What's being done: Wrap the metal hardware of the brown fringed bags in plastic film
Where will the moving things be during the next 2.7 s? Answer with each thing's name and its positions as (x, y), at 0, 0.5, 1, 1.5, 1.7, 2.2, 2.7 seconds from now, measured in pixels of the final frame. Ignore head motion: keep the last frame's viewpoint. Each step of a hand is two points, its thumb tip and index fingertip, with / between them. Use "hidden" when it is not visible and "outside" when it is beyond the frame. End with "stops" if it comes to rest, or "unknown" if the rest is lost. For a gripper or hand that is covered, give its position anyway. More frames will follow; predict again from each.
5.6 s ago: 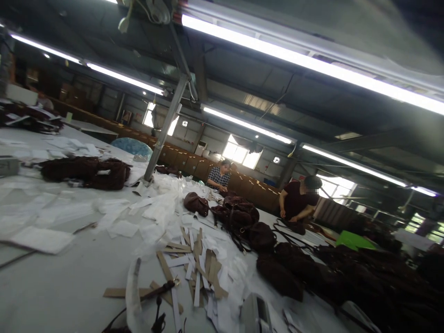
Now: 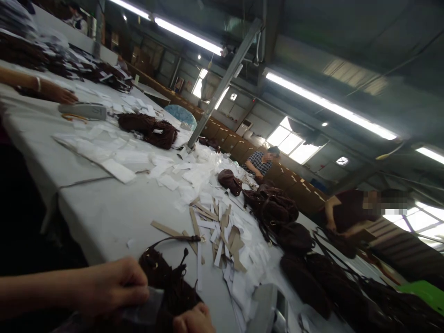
brown fringed bag: (166, 291) (136, 327) (135, 324) (137, 326) (128, 328) outside outside
clear plastic film sleeve: (144, 307) (159, 282) (165, 278) (155, 281) (133, 289) (150, 306) (153, 316)
left hand: (151, 293)/(126, 311) (153, 281)/(152, 283) (163, 279)/(157, 285) (144, 285)/(141, 284) (124, 276)/(116, 286) (149, 298)/(134, 306) (148, 305)/(139, 308)

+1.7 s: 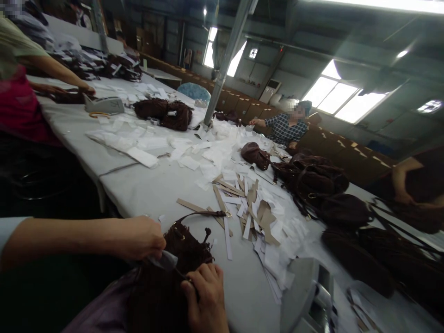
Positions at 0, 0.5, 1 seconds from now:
brown fringed bag: (165, 291) (162, 307) (167, 309)
clear plastic film sleeve: (165, 261) (181, 276) (186, 284)
left hand: (156, 249)/(151, 257) (180, 269)/(167, 274) (180, 275)/(172, 276)
right hand: (187, 279)/(185, 284) (189, 283)/(185, 286) (208, 283)/(202, 272)

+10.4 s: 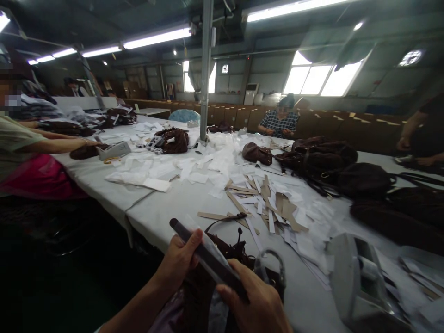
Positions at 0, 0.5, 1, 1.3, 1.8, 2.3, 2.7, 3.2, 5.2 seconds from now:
brown fringed bag: (208, 301) (207, 284) (222, 279) (224, 298) (229, 299) (245, 301) (223, 311) (221, 300) (195, 296)
clear plastic film sleeve: (210, 260) (198, 244) (245, 244) (238, 271) (248, 250) (261, 255) (255, 276) (248, 273) (248, 259)
left hand: (203, 228)/(198, 248) (173, 206)/(175, 221) (164, 193)/(163, 203) (217, 263)/(230, 229) (238, 214)/(226, 225) (241, 238)/(239, 256) (252, 274)/(258, 274) (239, 243)/(233, 260) (233, 236)/(245, 220)
right hand: (224, 285)/(226, 260) (237, 266)/(229, 255) (276, 272)/(292, 300) (259, 286)/(272, 307) (258, 292)/(262, 290) (261, 269)/(257, 261) (247, 283)/(244, 293) (235, 277)/(240, 260) unknown

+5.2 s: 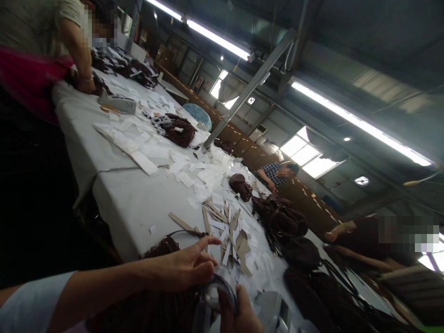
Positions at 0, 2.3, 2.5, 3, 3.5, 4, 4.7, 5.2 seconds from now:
brown fringed bag: (156, 303) (150, 307) (151, 313) (164, 305) (172, 292) (189, 285) (201, 291) (182, 285)
clear plastic film sleeve: (219, 289) (216, 299) (220, 283) (231, 277) (231, 264) (224, 258) (207, 220) (192, 205)
left hand: (219, 263)/(225, 249) (237, 281)/(234, 279) (237, 252)/(233, 260) (250, 252)/(245, 251) (251, 254)/(244, 245) (243, 257)/(235, 243) (230, 203)/(219, 204) (206, 189)/(200, 186)

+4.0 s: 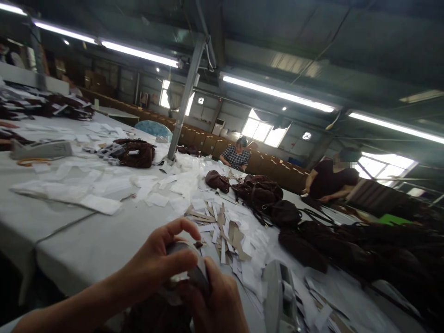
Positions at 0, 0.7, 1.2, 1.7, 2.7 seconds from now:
brown fringed bag: (158, 314) (186, 308) (176, 312) (181, 293) (183, 301)
clear plastic film sleeve: (192, 264) (172, 233) (155, 227) (163, 241) (175, 252)
left hand: (201, 255)/(198, 243) (185, 207)/(179, 212) (163, 204)/(158, 203) (176, 221)/(167, 228) (160, 211)/(162, 210)
right hand: (186, 277)/(193, 277) (213, 257)/(216, 248) (181, 298)/(187, 280) (202, 279)/(208, 262) (212, 268)/(211, 282)

